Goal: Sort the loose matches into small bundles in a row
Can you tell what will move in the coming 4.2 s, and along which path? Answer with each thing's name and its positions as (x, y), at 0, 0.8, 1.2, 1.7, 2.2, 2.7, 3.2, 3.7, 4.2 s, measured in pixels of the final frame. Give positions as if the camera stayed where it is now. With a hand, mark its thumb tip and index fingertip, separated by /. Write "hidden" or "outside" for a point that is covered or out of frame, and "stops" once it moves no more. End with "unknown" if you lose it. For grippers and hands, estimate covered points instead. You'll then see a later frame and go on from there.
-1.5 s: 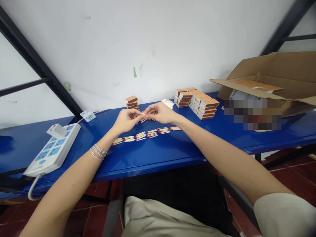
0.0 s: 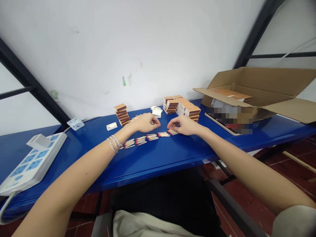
red-tipped wooden match: hidden hidden (127, 121) (106, 140) (104, 145) hidden hidden hidden hidden
red-tipped wooden match: hidden hidden (138, 122) (114, 142) (116, 144) hidden hidden hidden hidden
red-tipped wooden match: hidden hidden hidden hidden hidden hidden hidden (133, 124) (128, 140)
left hand: (157, 126)/(160, 128) (133, 129)/(133, 130) (127, 124)/(128, 124) (108, 140)/(106, 139) (108, 144)/(107, 145) (109, 143)/(109, 144) (126, 132)/(123, 133) (119, 133)/(119, 132) (119, 134)/(120, 133)
right hand: (174, 129)/(167, 129) (144, 123)/(143, 124) (139, 125)/(139, 125) (117, 141)/(117, 142) (120, 144)/(116, 145) (128, 131)/(125, 131) (134, 129)/(134, 128) (136, 126)/(136, 127) (134, 138)/(133, 140)

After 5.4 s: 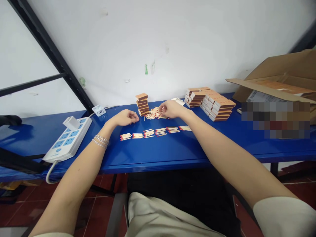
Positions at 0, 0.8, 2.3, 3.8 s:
red-tipped wooden match: (160, 112) (160, 126) hidden hidden
left hand: (138, 122)/(139, 121) (139, 122)/(138, 121) (149, 128)/(149, 128) (148, 127)/(148, 127)
right hand: (164, 116)/(160, 114) (167, 124)/(164, 123) (167, 116)/(165, 115) (168, 116)/(166, 116)

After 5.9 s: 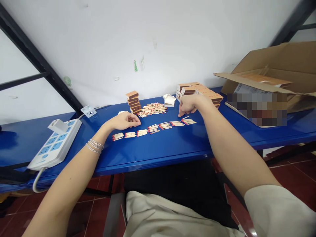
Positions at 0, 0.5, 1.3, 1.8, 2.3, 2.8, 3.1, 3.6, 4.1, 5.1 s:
red-tipped wooden match: hidden (155, 110) (113, 133) hidden hidden hidden hidden hidden hidden hidden
red-tipped wooden match: hidden hidden hidden hidden (142, 113) (130, 131) hidden hidden hidden hidden
red-tipped wooden match: hidden hidden hidden hidden hidden hidden hidden (140, 116) (140, 127) hidden
left hand: (139, 126)/(140, 126) (140, 125)/(140, 125) (126, 122)/(130, 121) (131, 121)/(130, 121) stops
right hand: (176, 116)/(181, 111) (158, 113)/(156, 114) (121, 130)/(119, 134) (145, 114)/(142, 115) (146, 113)/(144, 114) (136, 128)/(133, 131) (135, 126)/(132, 127) (143, 118)/(143, 118) (145, 126)/(144, 125) (139, 119)/(139, 119)

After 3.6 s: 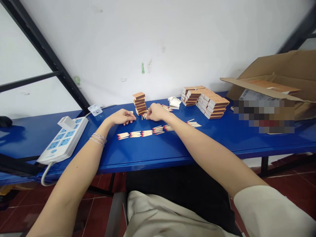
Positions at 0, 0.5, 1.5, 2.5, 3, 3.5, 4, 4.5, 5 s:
red-tipped wooden match: (146, 117) (145, 127) hidden hidden hidden hidden hidden hidden hidden
red-tipped wooden match: hidden hidden hidden hidden (144, 117) (162, 121) (167, 123) (167, 123) hidden
left hand: (137, 120)/(136, 121) (137, 120)/(136, 121) (137, 120)/(136, 121) (137, 112)/(132, 120) (137, 114)/(131, 120) stops
right hand: (148, 119)/(148, 119) (150, 126)/(149, 126) (144, 120)/(145, 120) (156, 123)/(154, 122) (144, 118)/(145, 118) (168, 119)/(166, 119) (168, 120)/(166, 119) (153, 116)/(150, 117) (150, 116)/(149, 116)

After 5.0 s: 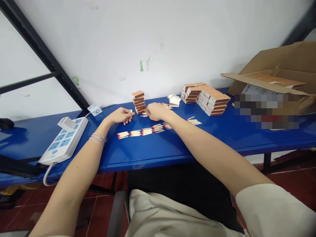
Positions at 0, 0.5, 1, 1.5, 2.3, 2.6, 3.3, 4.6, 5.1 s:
red-tipped wooden match: hidden (145, 117) (169, 111) (176, 120) hidden hidden hidden hidden hidden
red-tipped wooden match: hidden hidden hidden hidden hidden (168, 107) (182, 111) hidden hidden
right hand: (150, 115)/(149, 115) (149, 116)/(147, 118) (168, 110)/(165, 110) (182, 119)/(179, 120) (167, 112)/(167, 113) (170, 107)/(170, 108) (183, 112)/(181, 111) (168, 116)/(168, 117) (169, 115)/(166, 117)

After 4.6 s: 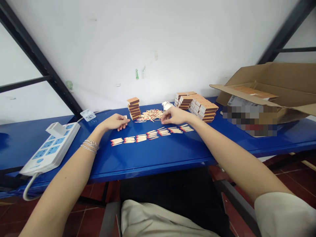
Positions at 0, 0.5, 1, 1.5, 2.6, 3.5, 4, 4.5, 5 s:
red-tipped wooden match: hidden hidden hidden hidden (139, 119) (131, 135) hidden hidden hidden
red-tipped wooden match: hidden hidden hidden hidden hidden hidden (138, 121) (139, 129) hidden
right hand: (163, 123)/(162, 123) (163, 122)/(160, 124) (161, 119)/(159, 119) (161, 118)/(161, 119) (142, 120)/(140, 121) (133, 134)/(132, 135) (142, 122)/(140, 121) (142, 129)/(139, 129) (142, 127)/(140, 127)

